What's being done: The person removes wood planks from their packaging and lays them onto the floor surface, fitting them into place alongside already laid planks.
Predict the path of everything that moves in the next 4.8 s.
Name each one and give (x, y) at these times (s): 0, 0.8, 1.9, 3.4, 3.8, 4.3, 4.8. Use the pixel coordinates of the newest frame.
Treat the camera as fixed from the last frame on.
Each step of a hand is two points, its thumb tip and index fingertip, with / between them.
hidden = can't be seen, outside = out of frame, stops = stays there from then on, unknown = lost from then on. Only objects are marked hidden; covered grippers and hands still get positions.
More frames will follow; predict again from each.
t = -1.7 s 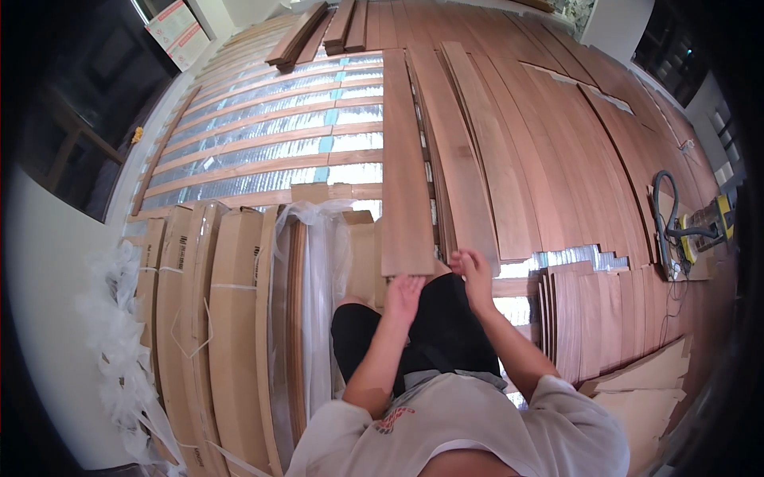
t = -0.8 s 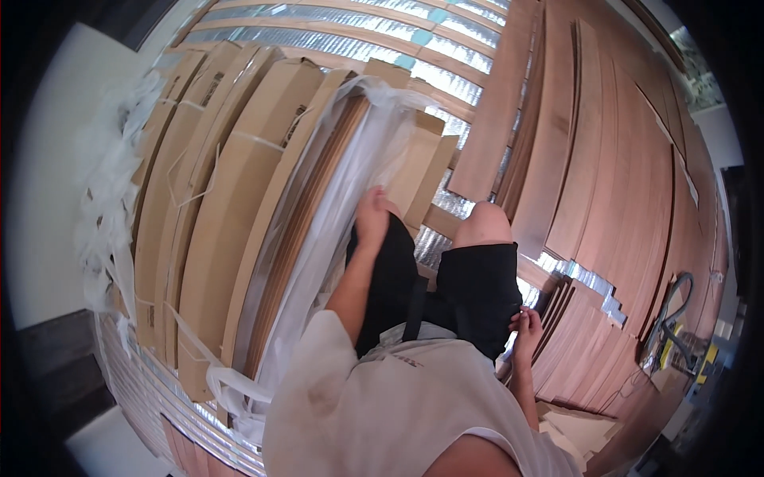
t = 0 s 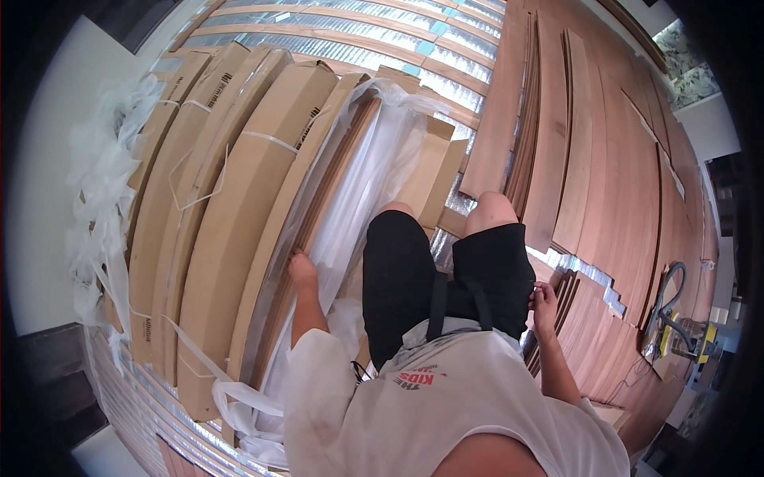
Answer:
reddish-brown wood plank: (316, 209) (381, 183) (488, 194) (305, 398) (310, 389) (368, 322) (327, 227)
white foam wrapping sheet: (349, 215) (349, 215) (349, 215) (339, 364) (343, 348) (318, 345) (279, 361)
left hand: (301, 253)/(299, 253) (293, 294)/(278, 297) (271, 328)/(257, 323) (430, 278)/(422, 253) (411, 322)/(409, 307) (384, 344)/(379, 337) (282, 397)/(277, 393)
right hand: (539, 286)/(534, 285) (465, 186)/(465, 177) (440, 144)/(395, 134) (344, 313)/(351, 290) (345, 287)/(361, 260) (458, 226)/(483, 203) (525, 207)/(537, 219)

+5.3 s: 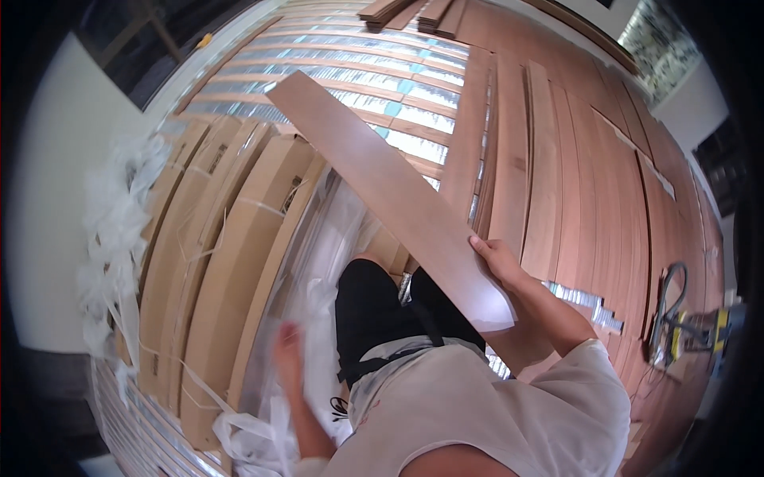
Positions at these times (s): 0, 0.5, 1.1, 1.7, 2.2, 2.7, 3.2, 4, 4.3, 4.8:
reddish-brown wood plank: (412, 215) (491, 219) (501, 236) (512, 226) (492, 193) (475, 145) (465, 158) (456, 159) stops
white foam wrapping sheet: hidden (328, 245) (328, 245) (328, 245) (328, 245) (328, 245) (328, 245) (321, 293) (311, 336) (300, 387)
left hand: (298, 332)/(292, 322) (504, 343)/(509, 331) (502, 352)/(507, 343) (505, 266)/(508, 266) (439, 243)/(455, 250) (431, 230)/(441, 230) (440, 237)/(442, 236) (326, 312)/(327, 297) (313, 368)/(314, 366) (322, 348)/(321, 354)
right hand: (474, 240)/(473, 256) (513, 221)/(505, 234) (511, 214)/(505, 223) (540, 335)/(522, 338) (500, 280)/(487, 277) (480, 285)/(469, 281) (523, 364)/(519, 362) (512, 324)/(510, 327) (513, 322)/(511, 325) (509, 303)/(507, 310)

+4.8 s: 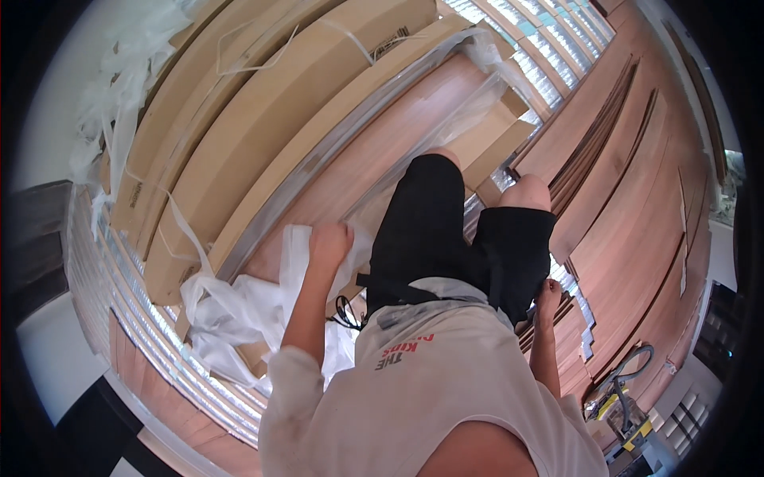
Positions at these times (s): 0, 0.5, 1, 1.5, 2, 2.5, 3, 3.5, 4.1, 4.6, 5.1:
reddish-brown wood plank: (352, 167) (383, 138) (390, 132) (448, 160) (504, 239) (511, 271) (522, 253) (581, 239) (611, 212) (615, 144) (587, 118)
white foam wrapping sheet: (301, 265) (324, 254) (324, 254) (324, 254) (324, 254) (324, 254) hidden hidden hidden hidden hidden
left hand: (348, 230)/(342, 235) (355, 203)/(336, 160) (348, 212)/(333, 164) (375, 256)/(361, 201) (506, 281)/(509, 226) (405, 221)/(372, 204) (485, 184)/(470, 168) (523, 298)/(525, 296) (541, 317)/(538, 324) (522, 210)/(522, 190) (508, 183)/(508, 183)
right hand: (548, 276)/(542, 280) (536, 299)/(536, 297) (544, 291)/(541, 293) (509, 187)/(510, 178) (550, 172)/(572, 180) (653, 318)/(650, 335) (525, 400)/(509, 408) (573, 294)/(558, 307) (616, 194)/(605, 194) (546, 208)/(544, 204) (539, 296)/(543, 289)

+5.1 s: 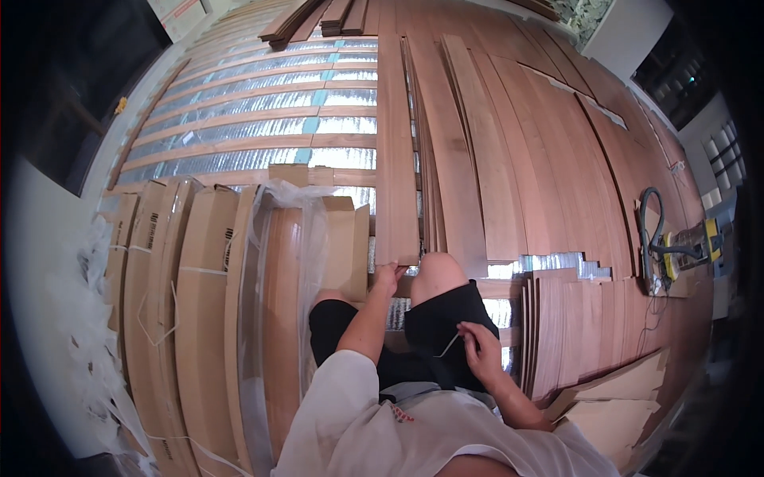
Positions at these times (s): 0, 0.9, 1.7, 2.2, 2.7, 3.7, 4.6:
reddish-brown wood plank: (282, 304) (289, 316) (287, 309) (322, 339) (370, 276) (335, 294) (367, 321)
long white foam strip: hidden outside outside outside outside outside (192, 299)
left hand: (396, 260)/(398, 257) (305, 367)/(273, 353) (303, 383)/(267, 358) (322, 422)/(304, 371) (318, 333)/(334, 328) (492, 344)/(472, 335) (236, 241)/(229, 233)
right hand: (468, 334)/(465, 326) (471, 309)/(466, 302) (451, 300)/(447, 294) (341, 336)/(313, 318) (334, 210)/(364, 203) (547, 341)/(544, 356) (573, 345)/(571, 356)

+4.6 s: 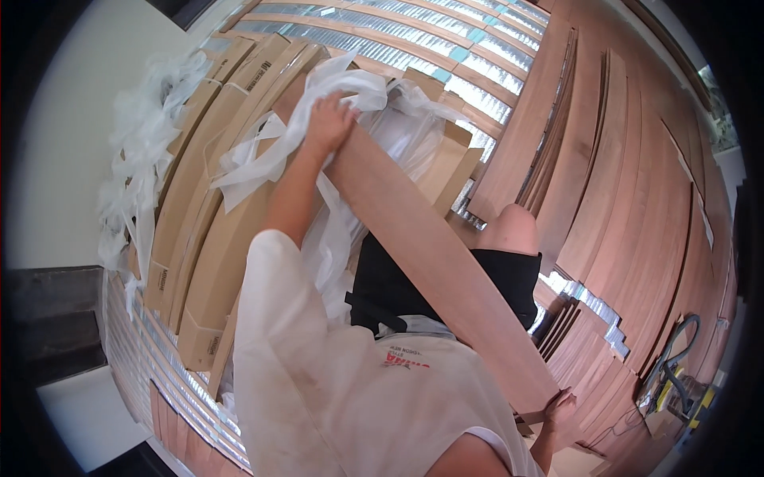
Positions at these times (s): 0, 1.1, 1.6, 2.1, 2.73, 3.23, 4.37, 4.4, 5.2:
reddish-brown wood plank: (424, 250) (448, 208) (524, 211) (547, 239) (570, 217) (542, 124) (521, 117) stops
long white foam strip: (286, 143) (238, 253) stops
white foam wrapping sheet: (374, 170) (374, 170) (374, 170) (374, 170) (374, 170) (374, 170) (374, 170) (346, 199) (315, 291)
left hand: (355, 113)/(350, 104) (413, 257)/(417, 248) (521, 216)/(520, 202) (545, 189)/(549, 194) (512, 208)/(519, 218) (483, 205)/(500, 202) (357, 209)/(358, 198) (350, 215)/(351, 203) (327, 290)/(325, 293)
right hand: (569, 388)/(560, 397) (551, 390)/(536, 402) (536, 397)/(526, 408) (542, 382)/(534, 388) (569, 310)/(559, 314) (554, 177)/(557, 177) (535, 289)/(537, 278) (535, 287)/(537, 277) (496, 244)/(496, 236)

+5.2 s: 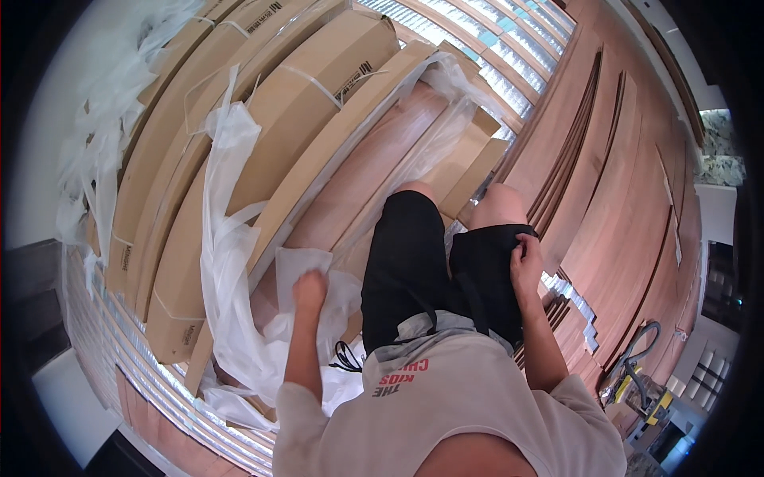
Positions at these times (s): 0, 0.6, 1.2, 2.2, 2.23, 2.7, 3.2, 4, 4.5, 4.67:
reddish-brown wood plank: (349, 185) (363, 178) (378, 167) (504, 149) (518, 155) (581, 217) (589, 241) (576, 250) (572, 238) (567, 240)
white foam wrapping sheet: (313, 280) (296, 277) (296, 277) hidden hidden hidden hidden hidden hidden hidden
left hand: (322, 276)/(318, 279) (352, 217)/(320, 189) (335, 226)/(326, 216) (412, 229)/(405, 211) (427, 225)/(418, 206) (466, 250)/(454, 205) (505, 290)/(500, 287) (571, 259)/(569, 254) (566, 204)/(563, 203) (564, 190)/(563, 190)
right hand: (522, 245)/(523, 237) (518, 235)/(518, 228) (520, 210)/(519, 202) (448, 310)/(419, 273) (443, 306)/(417, 273) (598, 239)/(581, 222) (695, 371)/(695, 359) (571, 390)/(582, 383) (533, 365)/(525, 375) (547, 349)/(535, 359)

